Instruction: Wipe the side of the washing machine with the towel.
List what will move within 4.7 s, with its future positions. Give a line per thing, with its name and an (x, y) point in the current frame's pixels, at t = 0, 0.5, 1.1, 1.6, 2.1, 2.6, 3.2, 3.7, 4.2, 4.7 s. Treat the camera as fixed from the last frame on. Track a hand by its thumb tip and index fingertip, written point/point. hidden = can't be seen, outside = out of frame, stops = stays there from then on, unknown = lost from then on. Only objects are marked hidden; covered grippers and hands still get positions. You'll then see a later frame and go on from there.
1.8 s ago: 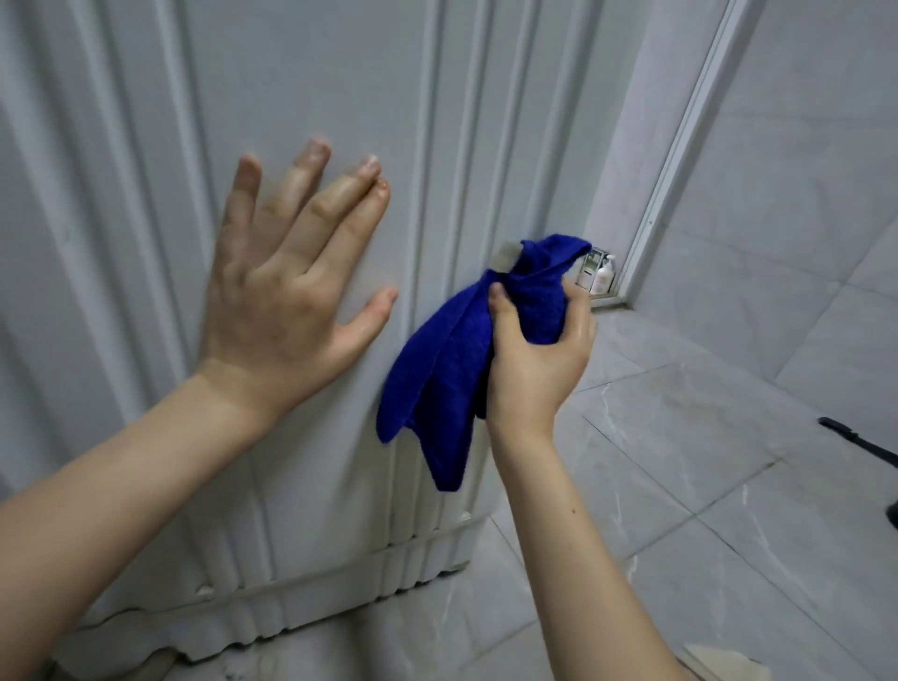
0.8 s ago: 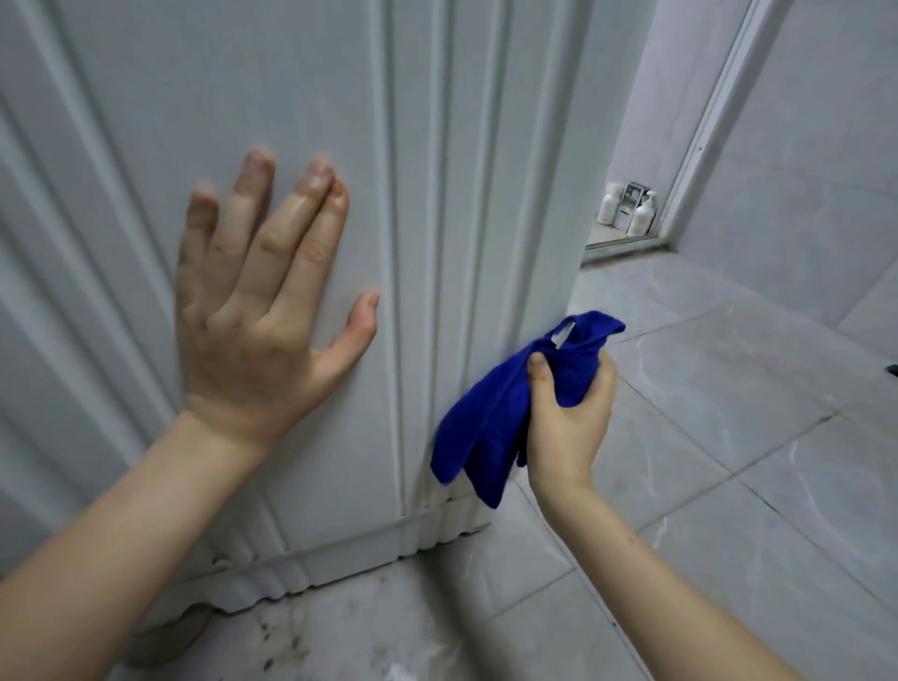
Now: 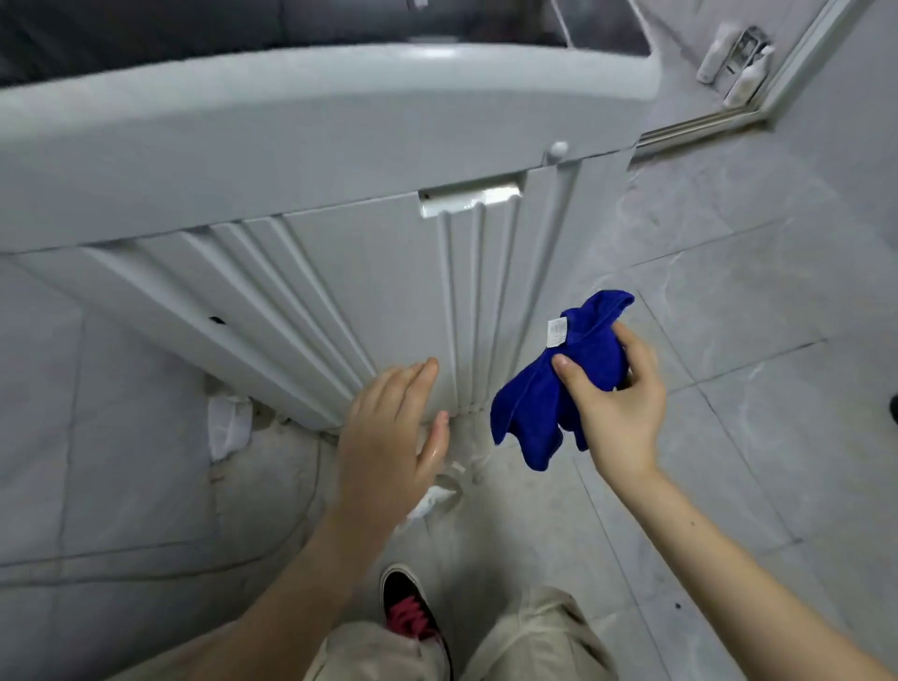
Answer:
blue towel: (558, 376) hidden hidden outside outside outside outside (582, 132) (546, 154) (549, 126)

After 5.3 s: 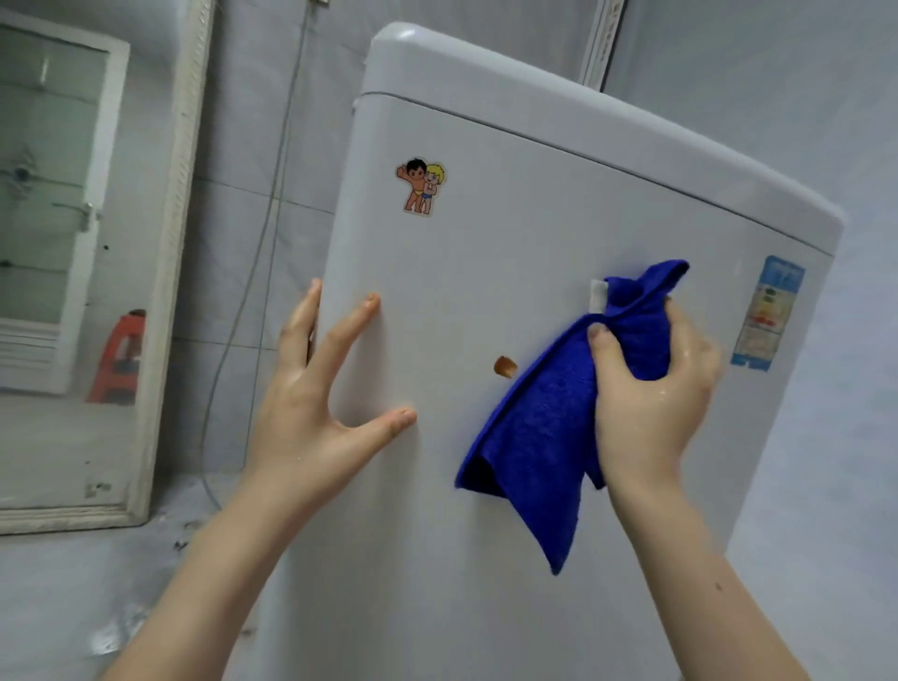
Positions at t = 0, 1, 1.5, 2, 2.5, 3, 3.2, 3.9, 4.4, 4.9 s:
blue towel: (572, 400) (508, 461) (404, 506) (388, 400) (379, 310) (415, 412) (426, 365) (567, 434) (613, 424) (635, 515)
left hand: (409, 419)/(382, 303) (342, 422)/(334, 306) (332, 396)/(326, 304) (322, 391)/(315, 314) (296, 371)/(310, 326) (337, 391)/(317, 305) (348, 394)/(311, 298) (431, 396)/(398, 317) (487, 408)/(463, 339) (500, 422)/(483, 349)
right hand: (597, 322)/(652, 290) (510, 398)/(550, 344) (416, 465)/(432, 402) (409, 346)/(424, 277) (390, 238)/(396, 165) (423, 345)/(450, 280) (441, 294)/(478, 232) (607, 375)/(646, 353) (659, 360)/(699, 333) (642, 452)/(674, 425)

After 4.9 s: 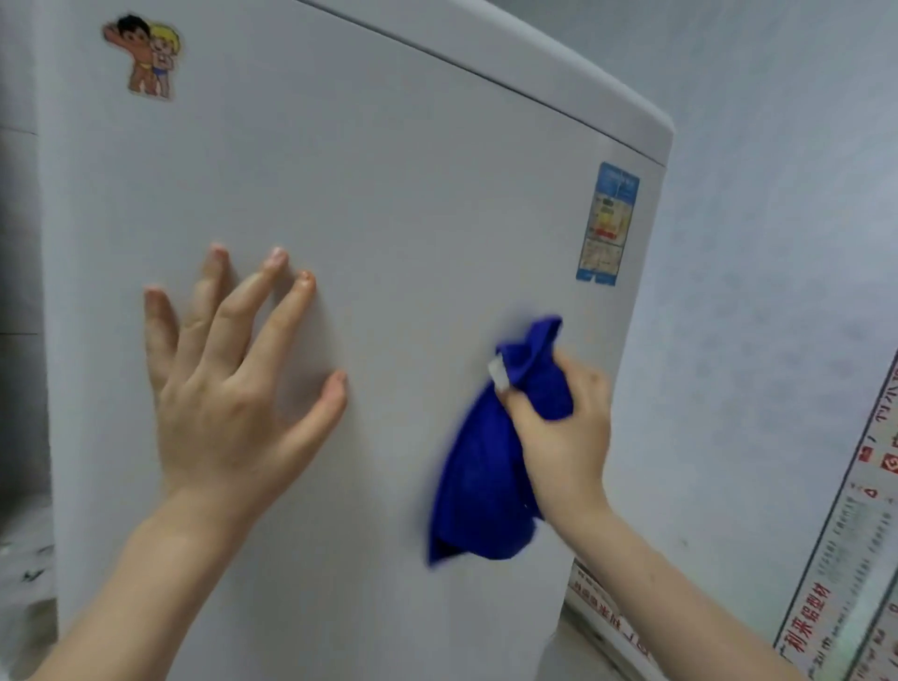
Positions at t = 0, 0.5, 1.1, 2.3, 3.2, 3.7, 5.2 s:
blue towel: (495, 442) (507, 592) (529, 607) (517, 607) (607, 284) (346, 167) (74, 348)
left hand: (329, 363)/(293, 278) (336, 367)/(311, 289) (366, 397)/(347, 313) (383, 414)/(357, 314) (384, 416)/(365, 323) (160, 274)/(44, 149) (47, 330)/(39, 256)
right hand: (498, 377)/(527, 346) (514, 536)/(549, 512) (538, 553)/(567, 534) (529, 549)/(558, 533) (635, 205)/(641, 205) (305, 22)/outside (58, 252)/(175, 190)

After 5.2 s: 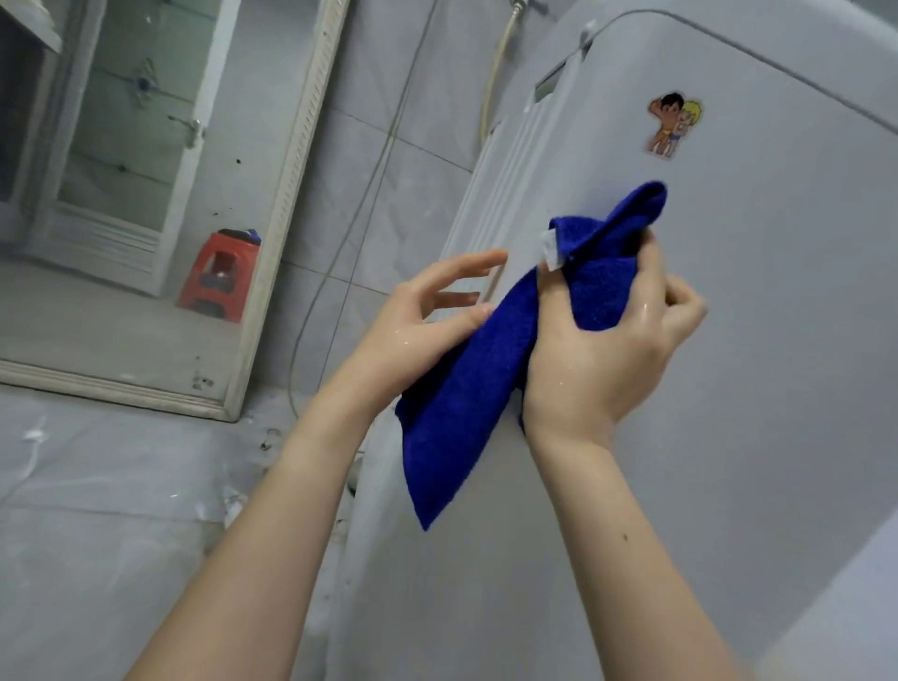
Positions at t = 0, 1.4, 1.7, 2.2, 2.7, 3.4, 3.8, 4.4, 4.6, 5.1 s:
blue towel: (516, 330) (663, 415) (598, 532) (587, 327) (600, 588) (723, 563) (718, 613) (714, 650) (740, 632) outside
left hand: (491, 309)/(503, 255) (572, 376)/(543, 258) (567, 375)/(545, 259) (529, 323)/(545, 251) (574, 354)/(533, 257) (663, 388)/(634, 290) (695, 426)/(672, 324) (727, 454)/(681, 348) (728, 457)/(690, 353) (716, 450)/(701, 372)
right hand: (545, 262)/(641, 232) (721, 337)/(807, 324) (637, 460)/(710, 452) (627, 241)/(720, 203) (626, 516)/(685, 524) (777, 494)/(798, 499) (770, 555)/(791, 555) (761, 596)/(803, 597) (778, 577)/(802, 583) (728, 646)/(756, 644)

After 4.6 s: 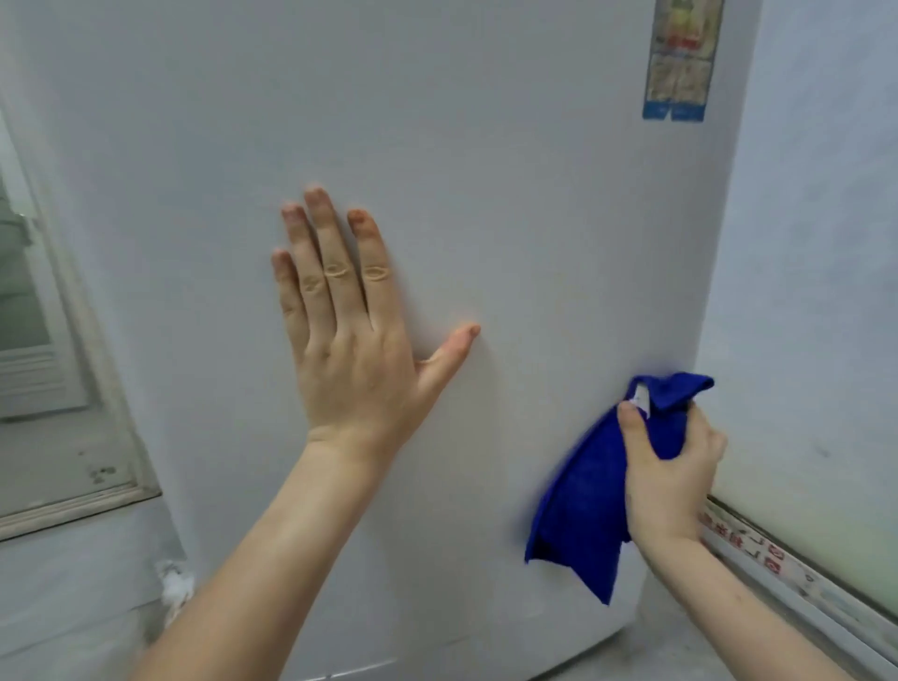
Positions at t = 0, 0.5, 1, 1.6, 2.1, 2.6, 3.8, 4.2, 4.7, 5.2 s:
blue towel: (608, 470) (598, 557) (622, 571) (591, 615) (517, 603) (481, 446) (301, 674) outside (271, 656) (228, 547)
left hand: (471, 306)/(345, 210) (451, 304)/(374, 226) (525, 395)/(495, 322) (524, 396)/(495, 326) (327, 464)/(287, 379) (267, 484)/(186, 396) (229, 589)/(163, 500) (213, 586)/(151, 501) (210, 551)/(164, 464) (169, 513)/(125, 441)
right hand: (619, 400)/(656, 393) (618, 485)/(653, 469) (647, 509)/(657, 511) (607, 563)/(628, 561) (538, 535)/(601, 511) (488, 385)/(556, 365) (311, 624)/(378, 596) outside/(352, 654) (288, 620)/(348, 586) (239, 493)/(313, 474)

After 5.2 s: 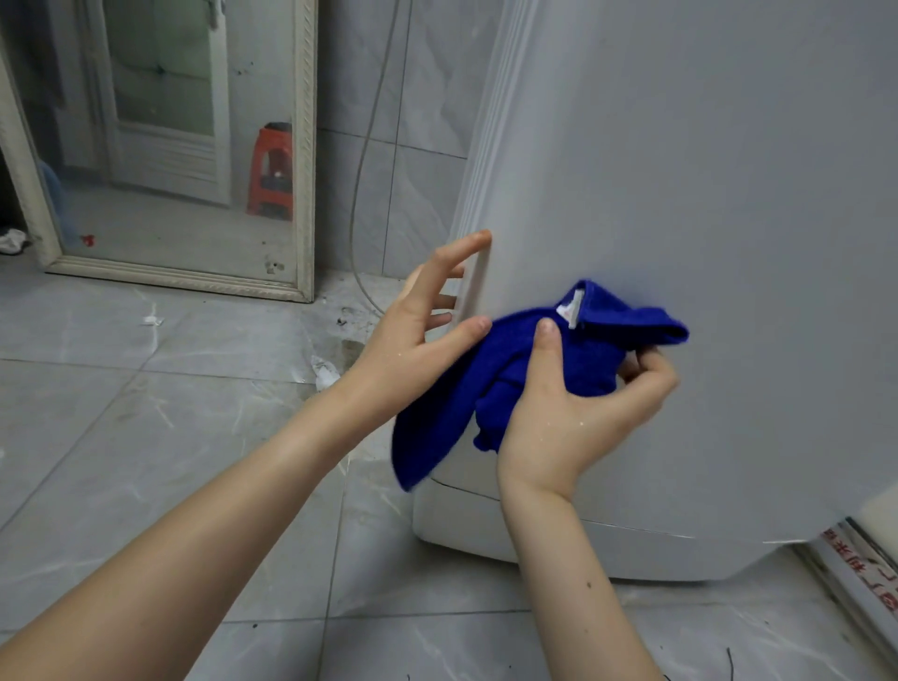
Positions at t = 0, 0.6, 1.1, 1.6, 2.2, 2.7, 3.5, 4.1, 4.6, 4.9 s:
blue towel: (519, 368) (554, 448) (604, 440) (619, 405) (651, 390) (664, 459) (692, 428) (555, 320) (502, 367) (509, 319)
left hand: (486, 318)/(496, 237) (518, 367)/(502, 251) (531, 353)/(532, 234) (544, 362)/(532, 231) (586, 342)/(566, 203) (588, 380)/(554, 259) (589, 382)/(589, 267) (503, 300)/(504, 195) (484, 299)/(493, 209) (481, 282)/(494, 207)
right hand: (550, 325)/(622, 336) (582, 402)/(646, 416) (644, 402)/(734, 391) (672, 363)/(762, 354) (704, 344)/(799, 334) (719, 411)/(794, 415) (747, 380)/(836, 379) (560, 279)/(645, 234) (512, 327)/(584, 274) (529, 286)/(600, 232)

